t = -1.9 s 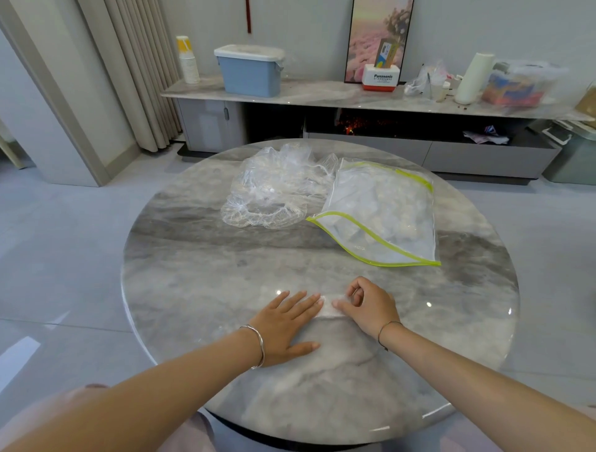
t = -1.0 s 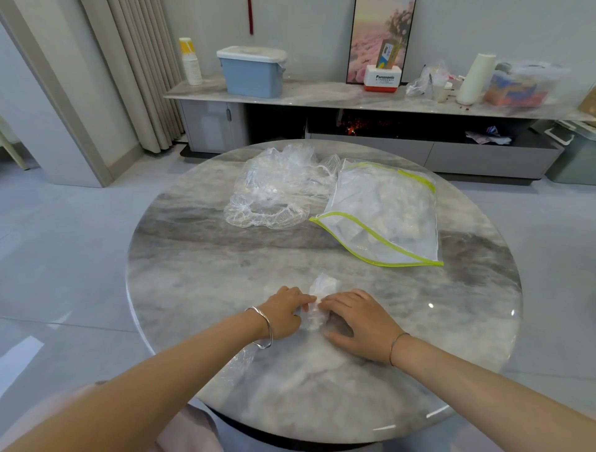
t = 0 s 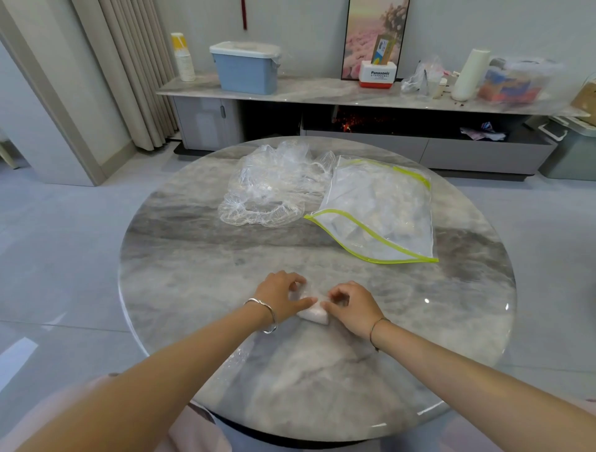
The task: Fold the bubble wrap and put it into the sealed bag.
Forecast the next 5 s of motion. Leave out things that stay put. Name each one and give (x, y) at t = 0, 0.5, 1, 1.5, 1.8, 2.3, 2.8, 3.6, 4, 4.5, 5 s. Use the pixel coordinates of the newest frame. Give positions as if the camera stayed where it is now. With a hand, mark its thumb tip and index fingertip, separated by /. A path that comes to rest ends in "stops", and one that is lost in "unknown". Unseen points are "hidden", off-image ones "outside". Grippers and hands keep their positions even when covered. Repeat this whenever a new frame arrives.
clear plastic wrap piece: (314, 307) (330, 275) (344, 254) (364, 239) hidden hidden hidden hidden hidden hidden hidden
clear plastic wrap piece: (261, 207) (261, 207) (261, 207) (261, 207) (261, 207) (261, 207) (251, 202) (274, 291) (310, 294) (311, 292) (316, 306)
left hand: (316, 298)/(305, 285) (328, 264)/(322, 271) (332, 234)/(318, 227) (324, 205)/(323, 208) (323, 178)/(325, 193) (329, 174)/(331, 190) (276, 235)/(256, 217) (315, 359)/(307, 293) (289, 322)/(303, 300) (294, 345)/(298, 299) (284, 301)/(275, 309)
right hand: (321, 302)/(325, 300) (327, 266)/(323, 272) (348, 256)/(350, 255) (353, 237)/(355, 234) (334, 219)/(332, 217) (348, 211)/(348, 193) (359, 271)/(345, 248) (330, 341)/(316, 296) (347, 351)/(353, 331) (345, 308)/(345, 318) (346, 297)/(358, 300)

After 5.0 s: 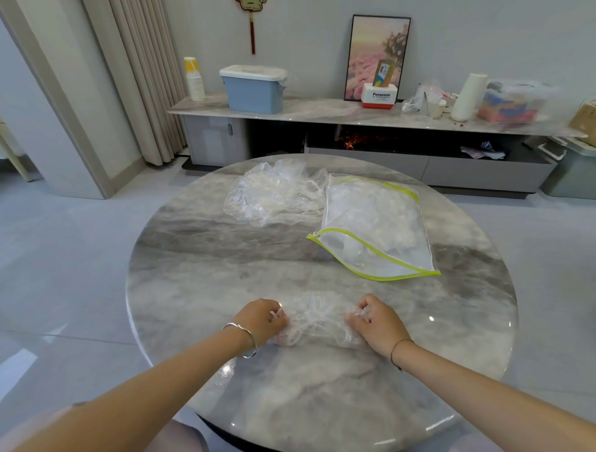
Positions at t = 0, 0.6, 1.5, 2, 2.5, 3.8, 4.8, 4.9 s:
left hand: (286, 315)/(278, 322) (312, 333)/(318, 297) (281, 325)/(303, 297) (298, 314)/(288, 321) (294, 315)/(291, 315) (300, 312)/(297, 309) (324, 330)/(322, 310) (314, 314)/(321, 309)
right hand: (348, 312)/(360, 315) (320, 339)/(321, 301) (322, 360)/(308, 339) (339, 308)/(337, 322) (325, 324)/(319, 316) (331, 318)/(345, 323) (347, 312)/(345, 306) (338, 329)/(328, 317)

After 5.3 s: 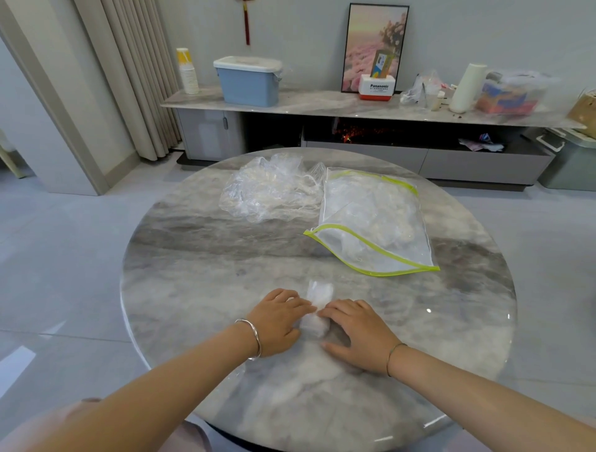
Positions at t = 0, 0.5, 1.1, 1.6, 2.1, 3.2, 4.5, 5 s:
clear plastic wrap piece: (317, 308) (319, 318) (325, 306) (336, 246) hidden hidden hidden hidden
clear plastic wrap piece: hidden hidden hidden hidden hidden (273, 240) (310, 308) (315, 305)
zip bag with green trim: (372, 222) (372, 222) (372, 222) (375, 217) (372, 210) (373, 217) stops
left hand: (295, 326)/(318, 301) (312, 312)/(305, 320) (320, 290)/(318, 297) (329, 232)/(317, 203) (320, 203)/(328, 196) (301, 271)/(291, 257) (293, 368)/(296, 310) (286, 312)/(282, 302)
right hand: (323, 342)/(316, 313) (319, 315)/(330, 310) (326, 308)/(336, 299) (344, 264)/(340, 241) (353, 220)/(361, 207) (348, 268)/(340, 246) (332, 343)/(320, 315) (350, 303)/(351, 318)

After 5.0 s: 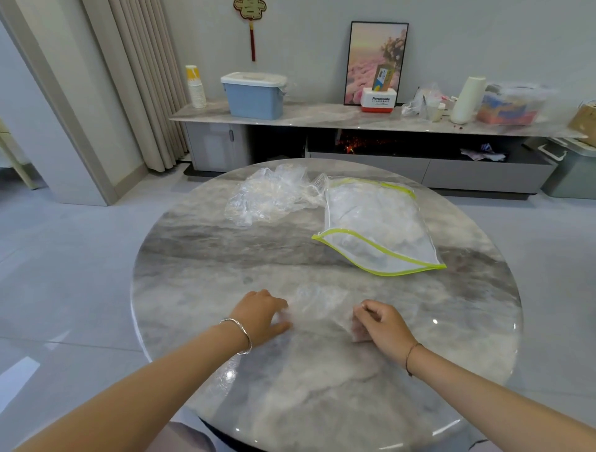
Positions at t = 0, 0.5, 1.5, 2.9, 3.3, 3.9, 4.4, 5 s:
clear plastic wrap piece: (321, 312) (330, 313) (317, 317) (313, 317) (323, 315) (323, 310) (321, 323) (334, 323)
left hand: (293, 319)/(288, 309) (320, 308)/(326, 287) (313, 319)/(307, 305) (304, 310)/(300, 298) (313, 337)/(321, 311) (309, 313)/(309, 310) (307, 314)/(313, 296) (323, 349)/(330, 317)
right hand: (356, 310)/(357, 324) (342, 309)/(338, 286) (326, 347)/(317, 317) (327, 327)/(321, 295) (332, 329)/(324, 299) (334, 321)/(328, 313) (333, 317)/(339, 318) (350, 314)/(350, 309)

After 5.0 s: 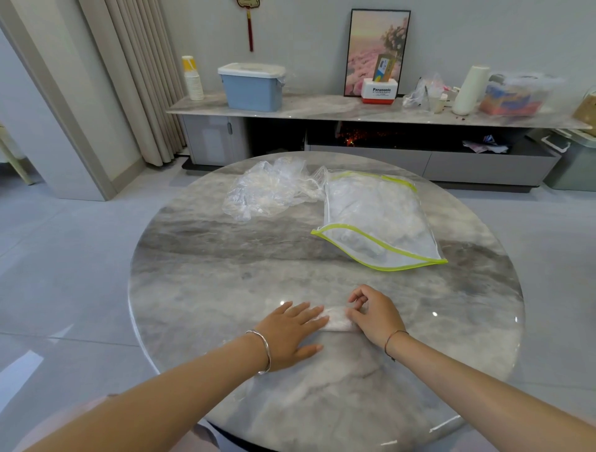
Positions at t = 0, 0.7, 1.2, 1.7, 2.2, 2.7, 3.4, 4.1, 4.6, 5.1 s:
clear plastic wrap piece: (333, 319) (312, 309) (320, 321) (342, 284) (334, 234) hidden hidden hidden hidden hidden
clear plastic wrap piece: hidden hidden hidden hidden hidden hidden hidden hidden (240, 247) (250, 279)
pile of clear plastic wraps: (272, 187) (272, 187) (272, 187) (272, 187) (272, 187) (272, 187) (272, 187) (262, 199) (244, 214) (255, 227)
left hand: (322, 345)/(330, 313) (290, 322)/(312, 303) (310, 318)/(305, 311) (333, 280)/(332, 278) (322, 220)/(323, 226) (325, 203)/(322, 218) (251, 210)/(239, 196) (236, 223)/(229, 210) (224, 234)/(217, 240) (294, 319)/(293, 293)
right hand: (349, 310)/(350, 305) (318, 327)/(312, 310) (321, 319)/(333, 311) (341, 297)/(353, 291) (347, 248)/(337, 232) (339, 225)/(333, 214) (273, 215)/(271, 196) (258, 215)/(269, 202) (270, 219)/(261, 223) (326, 289)/(319, 287)

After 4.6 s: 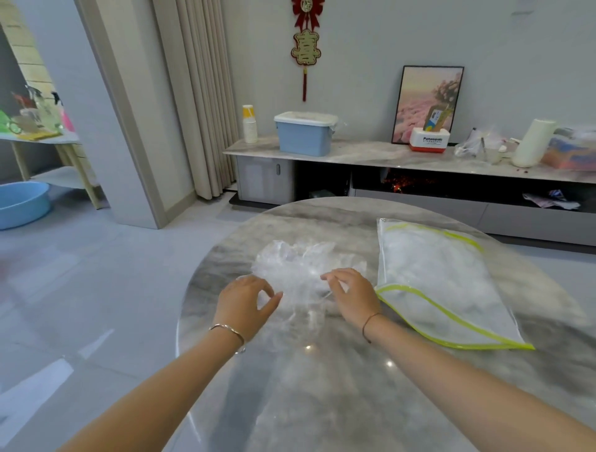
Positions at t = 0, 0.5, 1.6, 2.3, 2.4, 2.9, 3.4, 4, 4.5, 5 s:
clear plastic wrap piece: (296, 306) (303, 342) (397, 387) (396, 395) (396, 399) (386, 405) (383, 378) (391, 387) (402, 393) (387, 391)
pile of clear plastic wraps: (303, 268) (314, 285) stops
left hand: (282, 290)/(273, 295) (352, 400)/(349, 365) (359, 381)/(364, 396) (389, 404)/(382, 371) (387, 424)/(384, 367) (386, 401)/(370, 378) (373, 427)/(362, 370) (366, 387)/(362, 400) (381, 390)/(388, 367) (374, 409)/(376, 372)
right hand: (330, 277)/(319, 280) (395, 370)/(386, 367) (438, 391)/(442, 402) (417, 413)/(401, 367) (417, 420)/(398, 375) (413, 418)/(397, 384) outside/(384, 409) (410, 384)/(422, 374) (422, 398)/(420, 387) (399, 431)/(385, 378)

